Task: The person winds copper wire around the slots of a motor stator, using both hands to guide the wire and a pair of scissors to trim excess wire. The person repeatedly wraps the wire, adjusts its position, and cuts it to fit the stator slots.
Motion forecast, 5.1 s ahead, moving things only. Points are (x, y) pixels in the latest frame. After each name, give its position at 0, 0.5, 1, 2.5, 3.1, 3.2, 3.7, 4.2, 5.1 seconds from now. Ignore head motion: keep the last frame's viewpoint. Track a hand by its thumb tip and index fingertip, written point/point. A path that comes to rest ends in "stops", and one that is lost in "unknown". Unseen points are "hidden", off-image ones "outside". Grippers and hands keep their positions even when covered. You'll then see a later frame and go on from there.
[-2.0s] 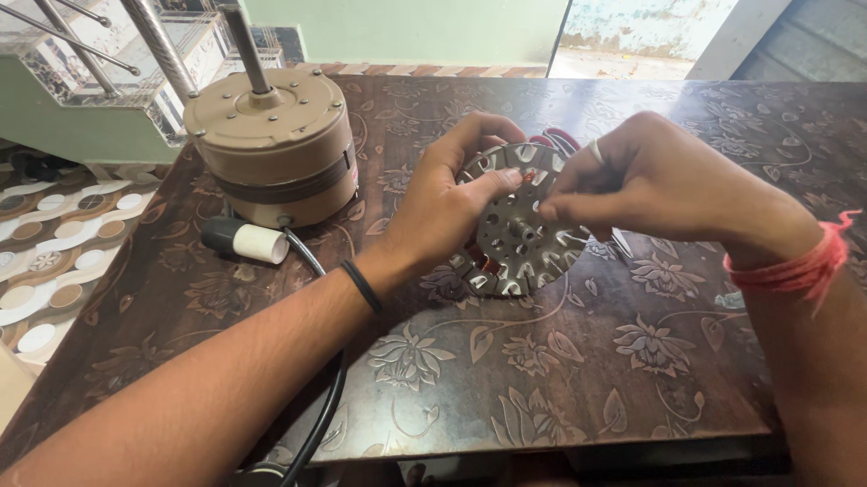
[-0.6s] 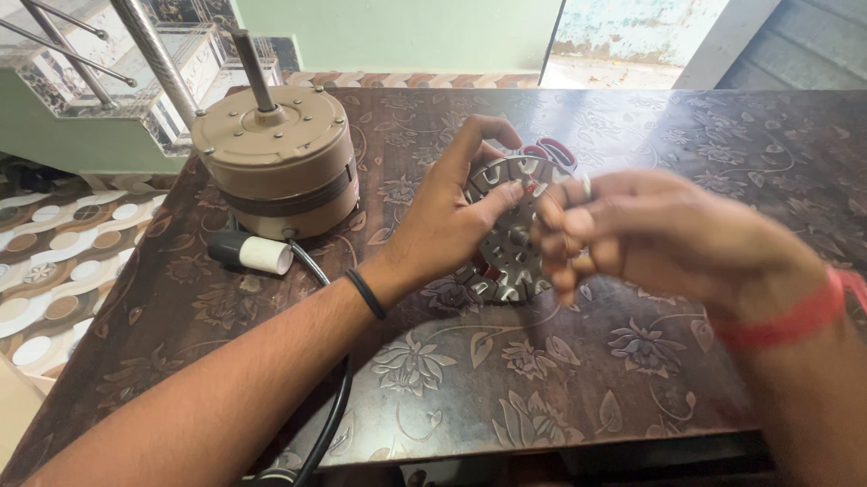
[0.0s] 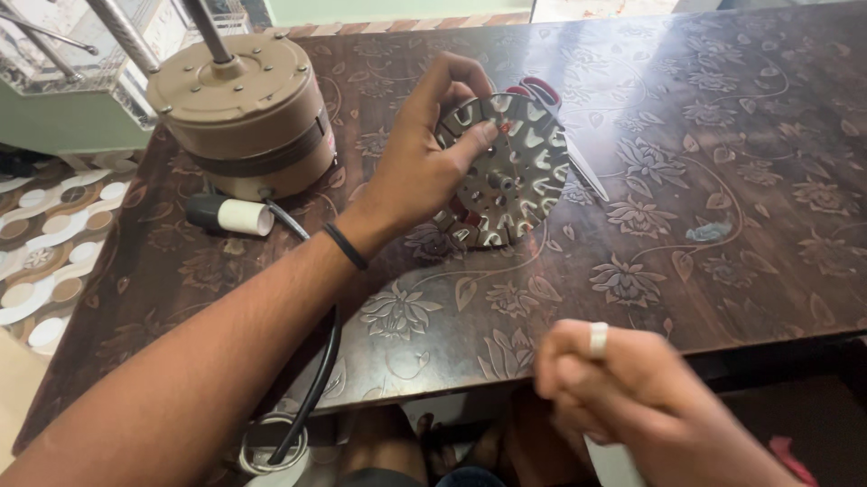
thin copper wire: (511, 169) (508, 189) (515, 166) (501, 116) (474, 170) (492, 182) (542, 196) (545, 132) (562, 105)
left hand: (493, 128)/(482, 95) (497, 125)/(481, 113) (491, 132)/(480, 113) (484, 135)/(480, 111) (477, 121)/(465, 98) (473, 123)/(464, 98) (478, 120)/(473, 80) (479, 120)/(479, 90) (465, 109)/(483, 107)
right hand: (545, 364)/(546, 395) (523, 399)/(509, 422) (505, 434)/(506, 433) (479, 57)/(469, 45) (485, 147)/(474, 120) (489, 134)/(487, 115) (500, 85)/(509, 77) (498, 68)/(498, 61) (518, 71)/(515, 63)

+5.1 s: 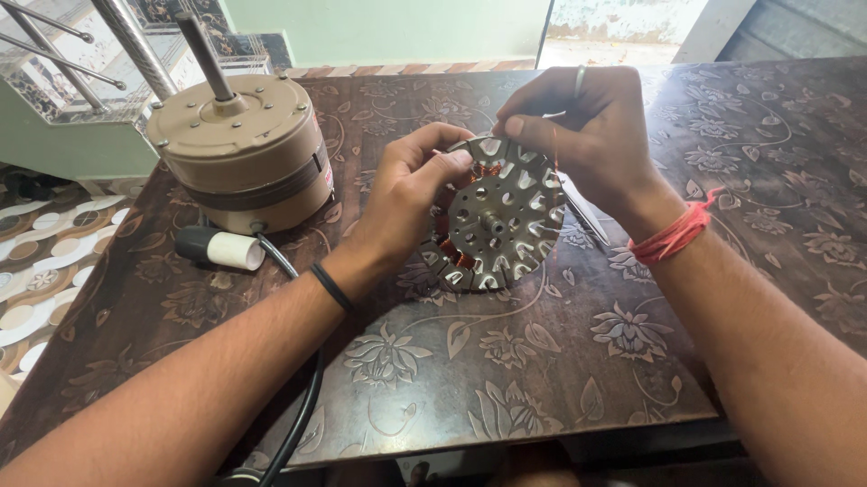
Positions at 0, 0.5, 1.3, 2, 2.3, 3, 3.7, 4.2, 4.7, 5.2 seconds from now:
round slotted metal stator: (493, 216) (492, 215) (492, 220) (498, 198) (491, 218) (493, 219) (491, 222) (492, 221) (492, 221) (479, 191)
thin copper wire: (555, 156) (493, 164) (395, 283) (478, 190) (454, 255) (493, 221) (495, 215) (498, 217) (491, 212) (469, 211)
left hand: (459, 157)/(478, 154) (474, 160)/(474, 171) (478, 178)/(482, 176) (472, 175)/(491, 129) (473, 175)/(497, 129) (481, 170)/(489, 135) (479, 173)/(481, 144) (475, 176)/(467, 137) (461, 170)/(451, 165) (468, 161)/(459, 126)
right hand: (512, 123)/(509, 115) (501, 130)/(510, 128) (497, 132)/(500, 155) (442, 352)/(435, 318) outside/(384, 452) (508, 162)/(492, 161) (490, 177)/(485, 177) (501, 172)/(487, 166) (489, 172)/(487, 168) (482, 160)/(491, 137)

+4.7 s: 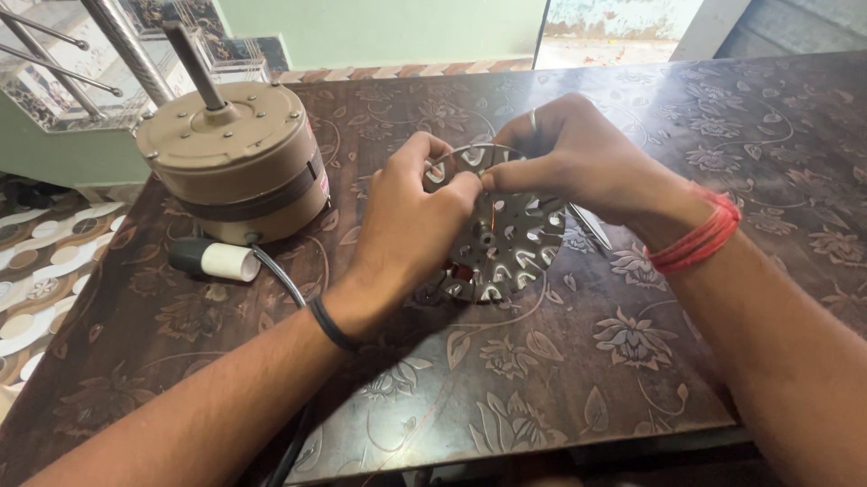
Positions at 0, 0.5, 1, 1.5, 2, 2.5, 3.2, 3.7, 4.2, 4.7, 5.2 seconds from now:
round slotted metal stator: (494, 230) (481, 200) (475, 203) (459, 216) (470, 210) (471, 211) (452, 217) (438, 223) (447, 222) (454, 217) (463, 219)
red-handled scissors: (587, 223) (587, 223) (587, 223) (587, 223) (556, 182) (565, 134) (508, 60) (485, 102) (462, 110) (520, 80) (512, 83)
thin copper wire: (493, 221) (471, 221) (450, 244) hidden hidden hidden hidden (333, 400) (329, 405) (333, 404) (338, 403)
left hand: (462, 179)/(451, 174) (469, 171)/(459, 135) (457, 179)/(457, 149) (420, 203)/(441, 139) (443, 192)/(446, 151) (449, 192)/(456, 160) (406, 193)/(424, 162) (391, 191)/(423, 165) (409, 186)/(436, 168) (412, 184)/(436, 162) (441, 202)/(449, 166)
right hand: (490, 181)/(488, 177) (483, 169)/(492, 146) (482, 176)/(492, 162) (557, 135)/(592, 150) (571, 208)/(591, 214) (585, 160)/(578, 163) (518, 53)/(522, 53) (476, 102)/(477, 85) (452, 120)/(468, 113) (471, 121)/(484, 119) (480, 117)/(484, 112)

